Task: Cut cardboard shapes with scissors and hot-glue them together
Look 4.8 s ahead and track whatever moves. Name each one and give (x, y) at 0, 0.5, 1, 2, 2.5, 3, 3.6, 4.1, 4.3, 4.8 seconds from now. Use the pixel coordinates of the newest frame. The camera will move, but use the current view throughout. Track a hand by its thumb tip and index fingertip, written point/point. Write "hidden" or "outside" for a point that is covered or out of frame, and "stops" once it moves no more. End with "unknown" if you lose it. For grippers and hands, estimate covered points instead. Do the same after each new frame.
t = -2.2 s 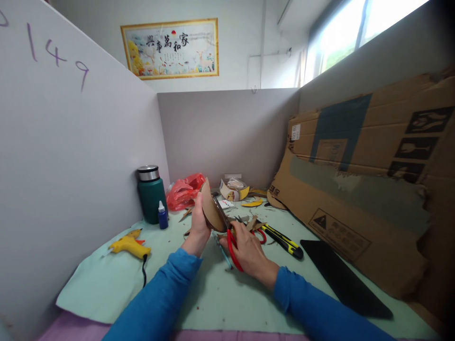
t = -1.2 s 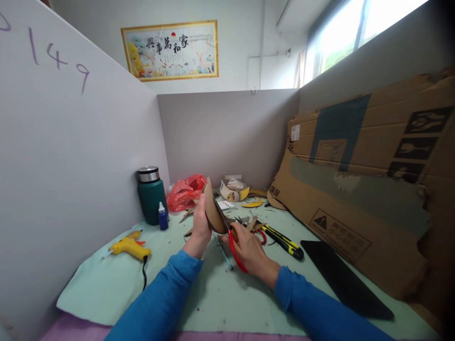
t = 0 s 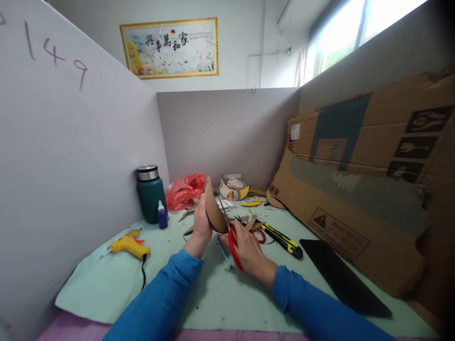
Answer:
crescent-shaped cardboard piece: (214, 211) (215, 211) (215, 211) (211, 214) (222, 204) (201, 203) (199, 201) stops
red and yellow handled scissors: (230, 230) (229, 230) (228, 231) (245, 224) (248, 222) (236, 226) stops
right hand: (224, 235)/(228, 228) (225, 234)/(228, 230) (224, 234)/(228, 232) (240, 216)/(239, 222) (240, 216)/(242, 219) (229, 233)/(233, 222) (230, 234)/(236, 225) (230, 235)/(235, 228) (228, 238)/(234, 230) (230, 235)/(236, 226)

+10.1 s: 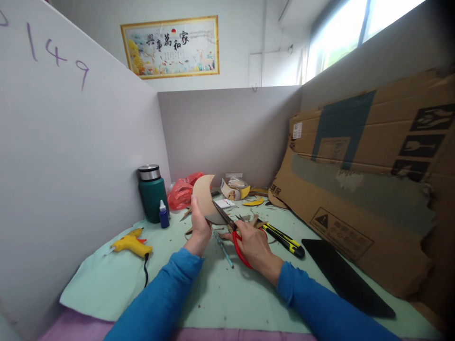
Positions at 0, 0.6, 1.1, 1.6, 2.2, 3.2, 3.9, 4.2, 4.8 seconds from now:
crescent-shaped cardboard piece: (205, 203) (206, 203) (207, 203) (207, 203) (207, 203) (243, 212) (247, 215) (245, 203) (234, 210)
red and yellow handled scissors: (234, 229) (234, 229) (234, 229) (234, 228) (235, 225) (247, 238) stops
left hand: (192, 197)/(202, 189) (194, 197)/(202, 189) (194, 198)/(203, 190) (195, 198)/(204, 190) (194, 197)/(202, 190) (242, 230)/(236, 207) (242, 233)/(237, 211) (238, 212)/(222, 191) (222, 205)/(222, 202)
right hand: (229, 231)/(236, 231) (229, 232)/(236, 231) (229, 231)/(236, 232) (228, 231)/(236, 231) (231, 228)/(239, 229) (254, 206)/(248, 213) (255, 205)/(254, 209) (256, 205)/(257, 207) (255, 207)/(251, 207)

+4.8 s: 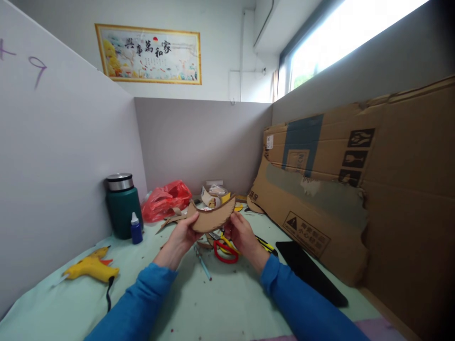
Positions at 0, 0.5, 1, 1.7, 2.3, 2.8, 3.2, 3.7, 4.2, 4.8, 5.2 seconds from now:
crescent-shaped cardboard piece: (212, 219) (213, 213) (202, 212) (184, 210) (178, 208) (177, 207) (182, 208) (185, 208) (185, 209) (182, 208) (186, 207)
red and yellow handled scissors: (224, 246) (224, 246) (224, 246) (221, 244) (221, 227) stops
left hand: (200, 215)/(201, 212) (196, 207)/(206, 206) (199, 209)/(204, 209) (171, 204)/(185, 203) (173, 202)/(183, 201) (170, 202)/(181, 198) (177, 203)/(186, 203) (177, 204)/(188, 204) (178, 204)/(188, 204) (176, 202)/(187, 200) (179, 204)/(189, 202)
right hand: (231, 215)/(229, 215) (234, 212)/(233, 215) (222, 219)/(222, 221) (224, 245)/(225, 239) (218, 226)/(217, 227) (210, 237)/(212, 230) (211, 234)/(212, 232) (211, 234)/(211, 233) (211, 233)/(212, 234) (212, 235)/(213, 233) (214, 234)/(218, 224)

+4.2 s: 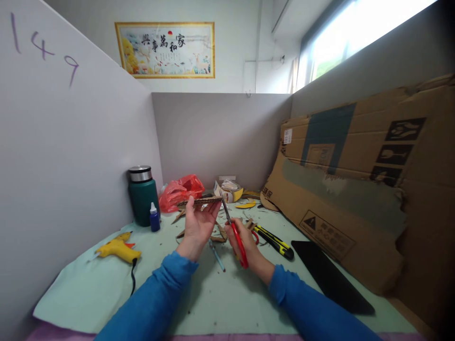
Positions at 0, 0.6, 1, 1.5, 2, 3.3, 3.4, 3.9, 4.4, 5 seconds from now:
left hand: (193, 196)/(203, 197) (192, 194)/(203, 193) (194, 196)/(204, 194) (201, 199)/(209, 196) (202, 196)/(212, 201) (192, 190)/(202, 197) stops
right hand: (225, 226)/(226, 227) (226, 228)/(227, 226) (228, 227)/(231, 218) (229, 225)/(233, 215) (231, 220)/(231, 215) (227, 233)/(232, 222) stops

